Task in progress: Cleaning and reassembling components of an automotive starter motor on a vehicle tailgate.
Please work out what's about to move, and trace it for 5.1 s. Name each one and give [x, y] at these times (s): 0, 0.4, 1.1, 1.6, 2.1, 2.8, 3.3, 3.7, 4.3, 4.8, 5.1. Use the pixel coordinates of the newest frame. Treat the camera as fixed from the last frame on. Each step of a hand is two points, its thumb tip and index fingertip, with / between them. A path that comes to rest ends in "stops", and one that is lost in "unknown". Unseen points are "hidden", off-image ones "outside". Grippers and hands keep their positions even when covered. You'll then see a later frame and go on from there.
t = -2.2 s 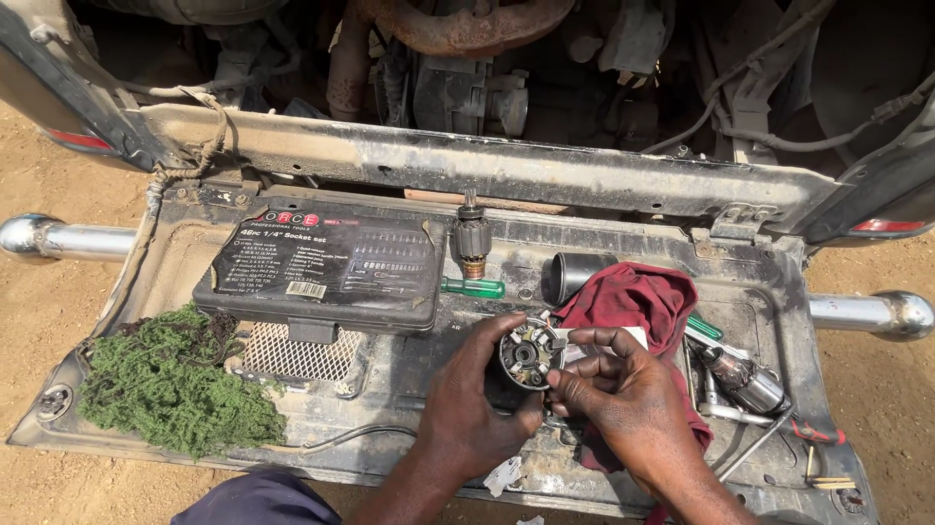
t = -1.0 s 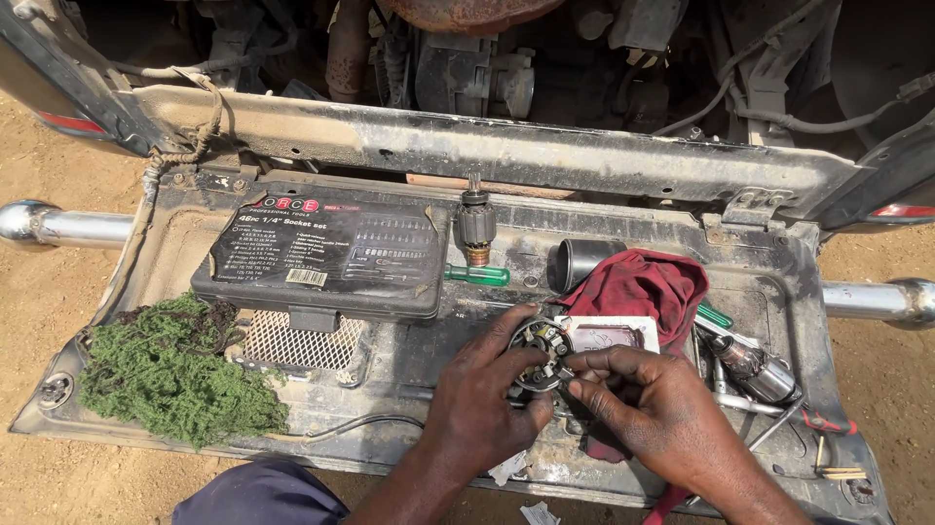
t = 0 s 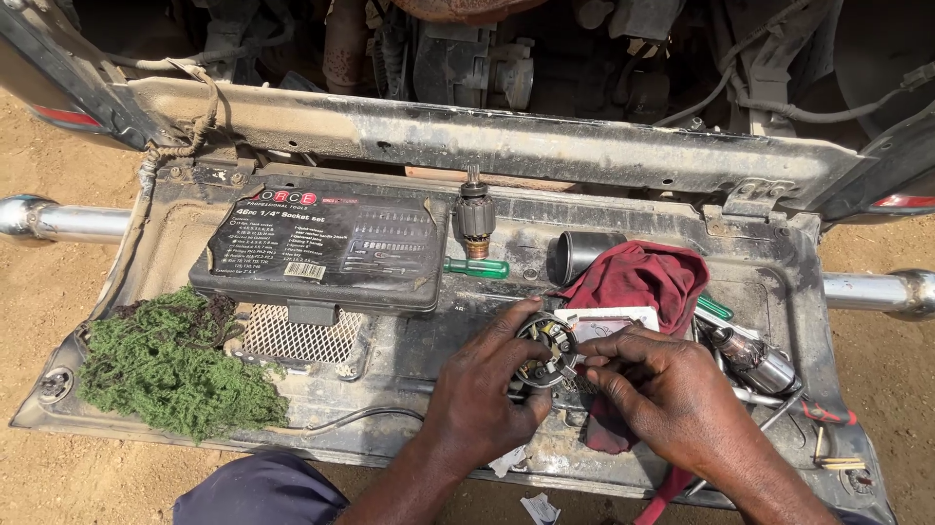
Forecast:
wooden matchstick: [820, 440] [820, 440] [820, 440] [820, 440] [820, 440] [820, 440] [820, 440] [805, 437] [783, 431] [587, 315] [545, 331]
right hand: [593, 372]/[583, 354] [575, 382]/[579, 363] [556, 363]/[556, 347] [545, 377]/[551, 351] [568, 377]/[563, 358] [882, 458]/[878, 450] [846, 446]/[820, 426] [867, 454]/[830, 438] [813, 459]/[803, 435] [635, 353]/[622, 322] [587, 358]/[581, 339]

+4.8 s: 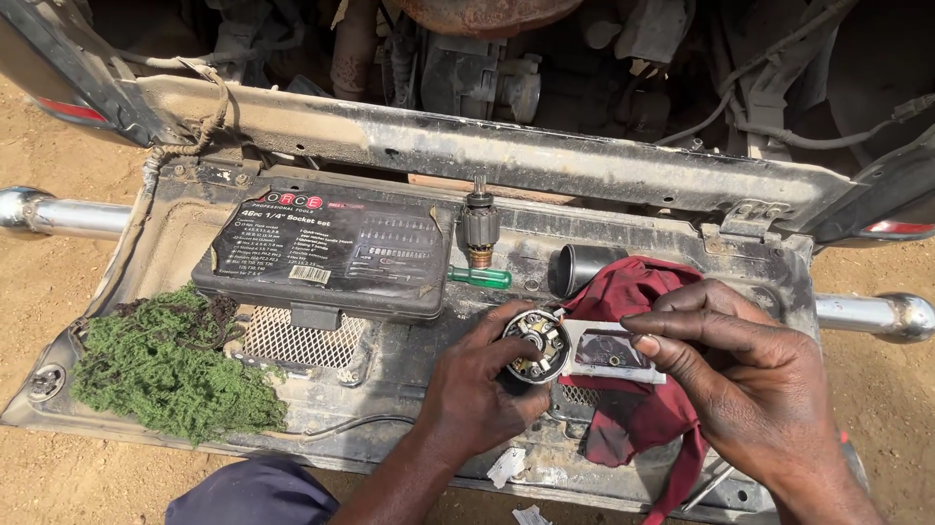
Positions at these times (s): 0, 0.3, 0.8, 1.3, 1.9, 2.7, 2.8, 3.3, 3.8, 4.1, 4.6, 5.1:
round starter brush holder end cap: [535, 349] [541, 347] [537, 350] [537, 349] [538, 347] [550, 332] [544, 333] [529, 340] stops
wooden matchstick: [608, 325] [556, 337] [533, 365] [542, 364] [553, 362] [582, 328] [576, 330] [572, 354] [573, 361] [567, 350] [556, 329] [553, 321]
left hand: [542, 391]/[536, 358] [545, 390]/[539, 358] [545, 398]/[536, 366] [539, 399]/[535, 367] [545, 397]/[536, 359] [567, 393]/[537, 307] [568, 386]/[532, 311] [545, 382]/[529, 350] [546, 384]/[532, 347] [543, 395]/[529, 346] [538, 394]/[531, 350] [532, 392]/[528, 345]
right hand: [639, 365]/[626, 335] [589, 369]/[584, 349] [570, 381]/[561, 365] [566, 391]/[562, 375] [571, 383]/[574, 362] [585, 360]/[581, 336] [581, 361]/[575, 341] [567, 393]/[563, 361] [566, 389]/[565, 379] [571, 397]/[563, 370] [574, 398]/[557, 373] [565, 388]/[569, 371]

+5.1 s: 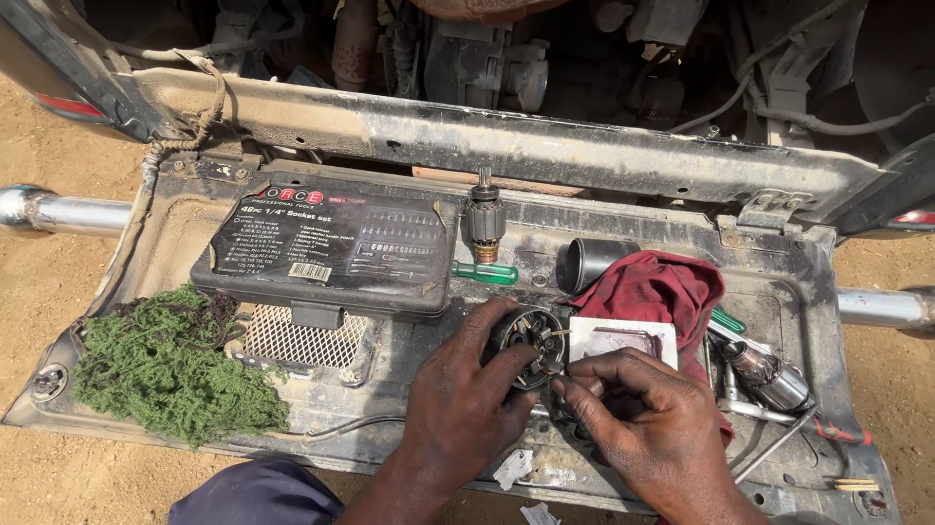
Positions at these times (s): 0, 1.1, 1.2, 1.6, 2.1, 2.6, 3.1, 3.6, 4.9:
round starter brush holder end cap: [530, 349] [537, 349] [538, 349] [536, 352] [548, 356] [546, 359] [546, 360] [529, 351] [540, 353]
wooden matchstick: [554, 335] [569, 338] [571, 339] [569, 344] [582, 345] [576, 350] [570, 346] [550, 343] [564, 344]
left hand: [536, 399]/[531, 351] [534, 396]/[546, 340] [534, 392]/[547, 339] [536, 393]/[548, 341] [541, 385]/[562, 340] [539, 400]/[554, 342] [544, 401]/[544, 355] [555, 397]/[537, 367] [559, 396]/[539, 368]
right hand: [571, 394]/[575, 376] [562, 374]/[552, 360] [561, 371]/[550, 360] [555, 367]/[544, 368] [561, 363]/[547, 367] [549, 380]/[546, 379] [559, 387]/[555, 368] [839, 375]/[833, 359] [850, 444]/[842, 439]

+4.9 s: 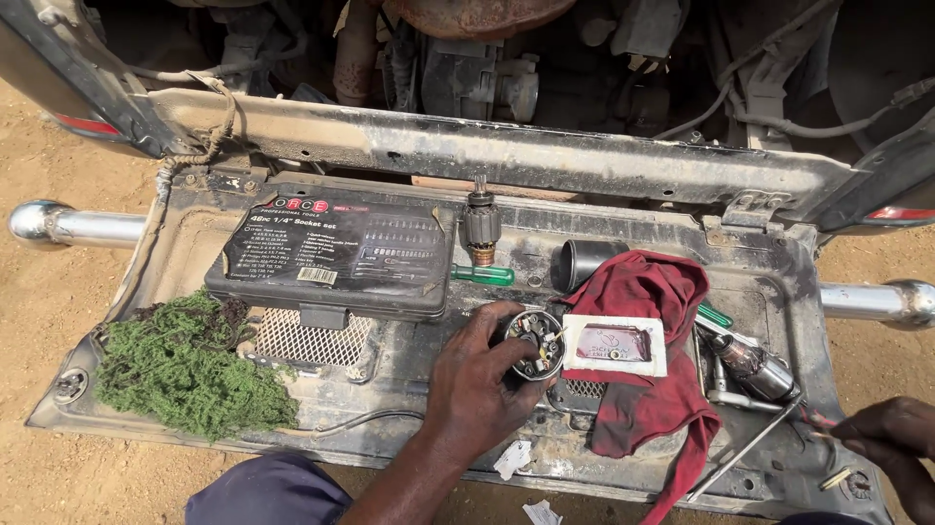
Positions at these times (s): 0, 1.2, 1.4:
right hand: [836, 432]/[828, 428] [549, 385]/[554, 360] [554, 379]/[558, 358]

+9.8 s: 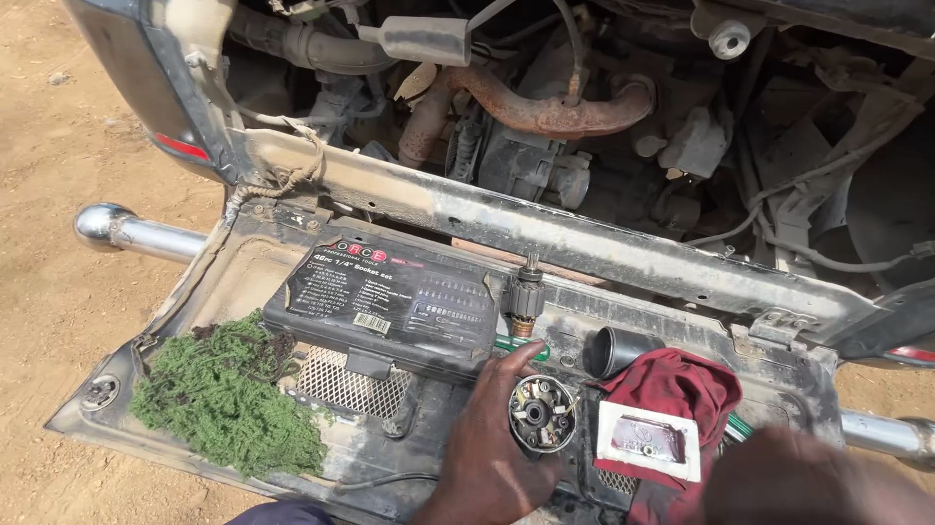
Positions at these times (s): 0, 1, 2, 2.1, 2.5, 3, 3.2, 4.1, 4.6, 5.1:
round starter brush holder end cap: [542, 414] [505, 401] [540, 417] [543, 419] [549, 428] stops
starter armature with copper commutator: [524, 295] [645, 339] [663, 403] [646, 405] [594, 413] [587, 416] [581, 419] [569, 433] [561, 428] [577, 425]
wooden matchstick: [564, 410] [531, 385] [564, 401] [567, 403] hidden hidden hidden hidden hidden hidden
wooden matchstick: hidden hidden [546, 446] [549, 448] [560, 458] [562, 462] [557, 456] hidden hidden [556, 459]
left hand: [551, 448]/[535, 345] [520, 440]/[497, 324] [562, 462]/[529, 364] [565, 465]/[534, 368] [564, 484]/[549, 371] [565, 480]/[556, 385] [565, 473]/[555, 384] [561, 466]/[545, 383] [557, 464]/[546, 380] [566, 477]/[558, 388]

